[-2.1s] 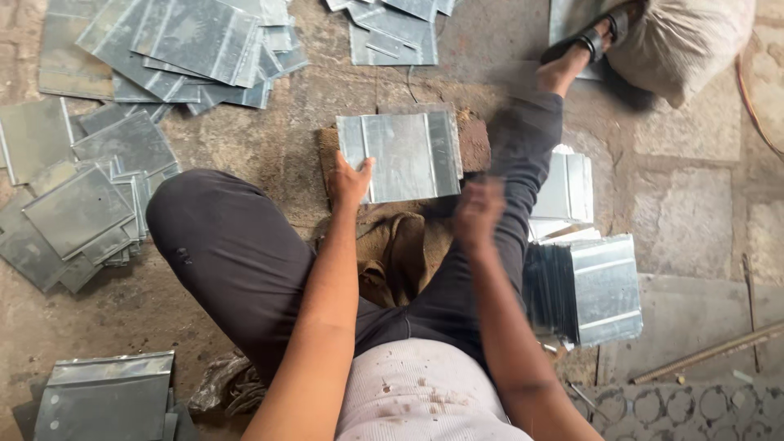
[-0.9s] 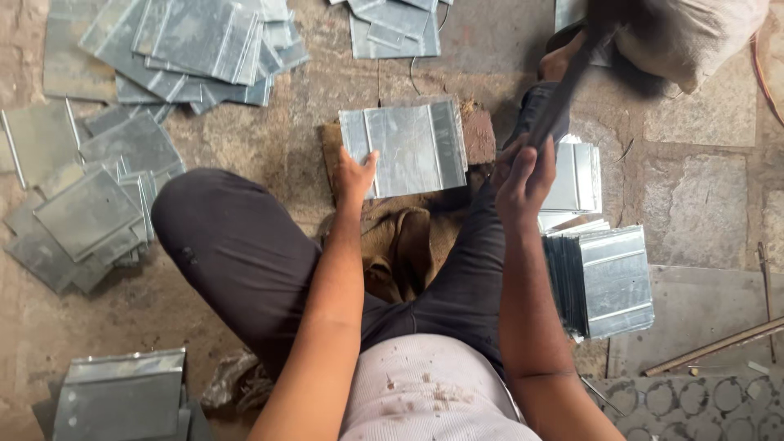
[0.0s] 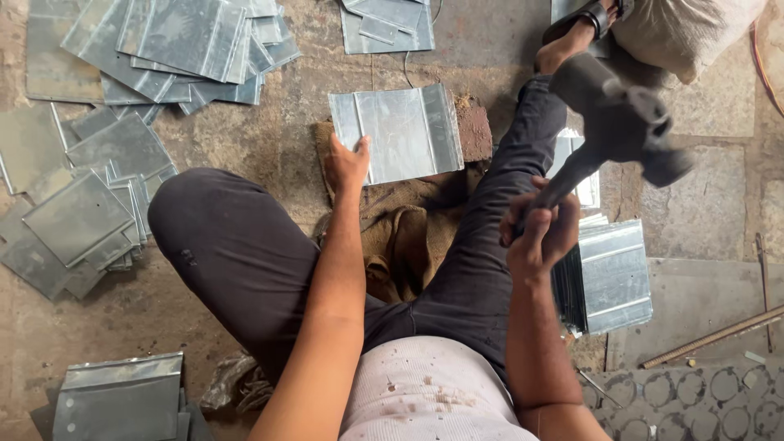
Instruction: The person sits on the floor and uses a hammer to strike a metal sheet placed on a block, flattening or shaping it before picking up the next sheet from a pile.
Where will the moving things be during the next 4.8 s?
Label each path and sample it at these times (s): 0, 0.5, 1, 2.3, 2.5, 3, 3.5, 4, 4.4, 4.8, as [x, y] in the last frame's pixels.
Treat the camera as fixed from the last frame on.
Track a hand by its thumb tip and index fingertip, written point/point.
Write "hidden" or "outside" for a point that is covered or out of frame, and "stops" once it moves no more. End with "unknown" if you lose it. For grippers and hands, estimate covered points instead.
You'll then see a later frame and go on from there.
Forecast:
ball-peen hammer: [590, 153] [469, 152] [448, 171] [493, 205] [491, 205] [467, 182] [463, 174] [473, 175] [485, 172] [458, 173]
ridged galvanized metal sheet: [396, 135] [387, 133] [384, 122] [400, 130] [390, 131] [377, 112] [385, 111] [396, 107] [401, 101] [402, 100]
left hand: [366, 137]/[329, 134] [363, 137]/[327, 132] [358, 128]/[325, 129] [372, 129]/[338, 116] [372, 130]/[341, 121] [362, 129]/[337, 135] [383, 122]/[338, 118] [387, 118]/[346, 111] [393, 118]/[354, 113] [394, 112]/[356, 107]
right hand: [545, 215]/[544, 183] [472, 205]/[480, 173] [459, 211]/[463, 183] [470, 234]/[490, 214] [469, 234]/[488, 213] [453, 228]/[478, 194] [472, 209]/[459, 214] [490, 203]/[484, 217] [477, 207]/[476, 222] [472, 204]/[469, 215]

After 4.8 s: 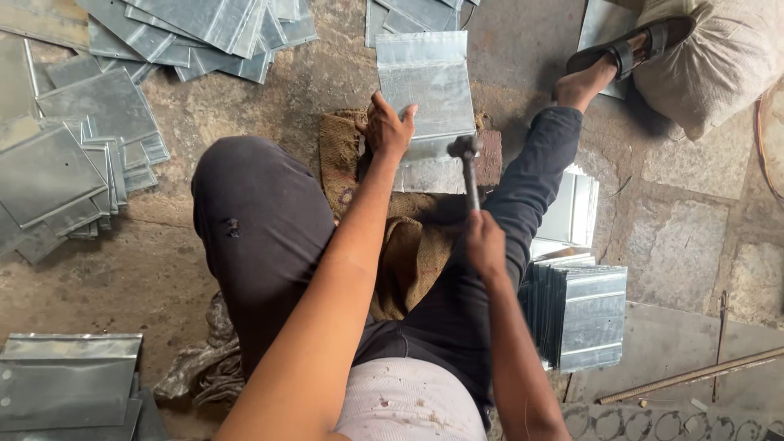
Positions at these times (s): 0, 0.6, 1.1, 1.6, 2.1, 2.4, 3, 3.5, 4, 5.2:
ball-peen hammer: [470, 179] [483, 182] [480, 170] [462, 187] [444, 183] [447, 177] [467, 189] [463, 170] [448, 176] [467, 167]
ridged galvanized metal sheet: [425, 96] [426, 97] [428, 95] [432, 96] [428, 97] [428, 94] [418, 99] [466, 152] [466, 152] [410, 104]
left hand: [414, 106]/[377, 91] [413, 104]/[377, 91] [415, 104]/[378, 90] [411, 102]/[383, 91] [398, 97]/[382, 89] [394, 96]/[380, 88] [392, 118]/[367, 108] [550, 371]/[584, 362] outside [380, 110]/[344, 76]
right hand: [479, 212]/[471, 222] [476, 215]/[467, 222] [480, 211]/[472, 224] [456, 217]/[451, 226] [455, 216]/[451, 234] [456, 215]/[452, 230] [466, 214]/[452, 233] [438, 209]/[449, 205] [431, 209]/[440, 211] [457, 216]/[474, 199]

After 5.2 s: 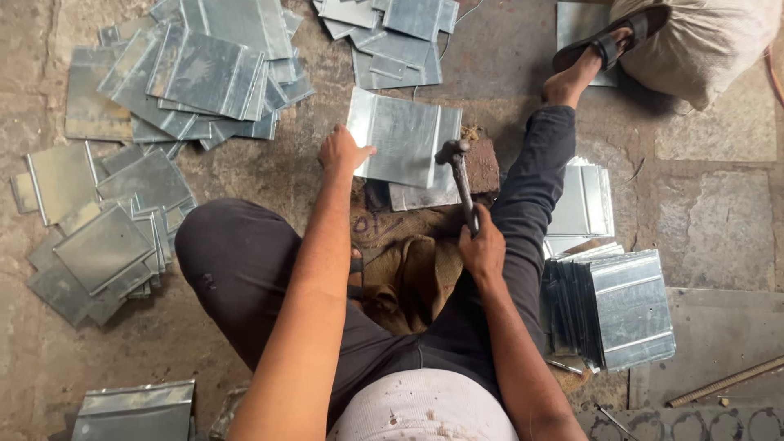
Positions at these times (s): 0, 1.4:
ball-peen hammer: [462, 180] [519, 177]
right hand: [465, 227]/[477, 207] [517, 237]/[506, 241]

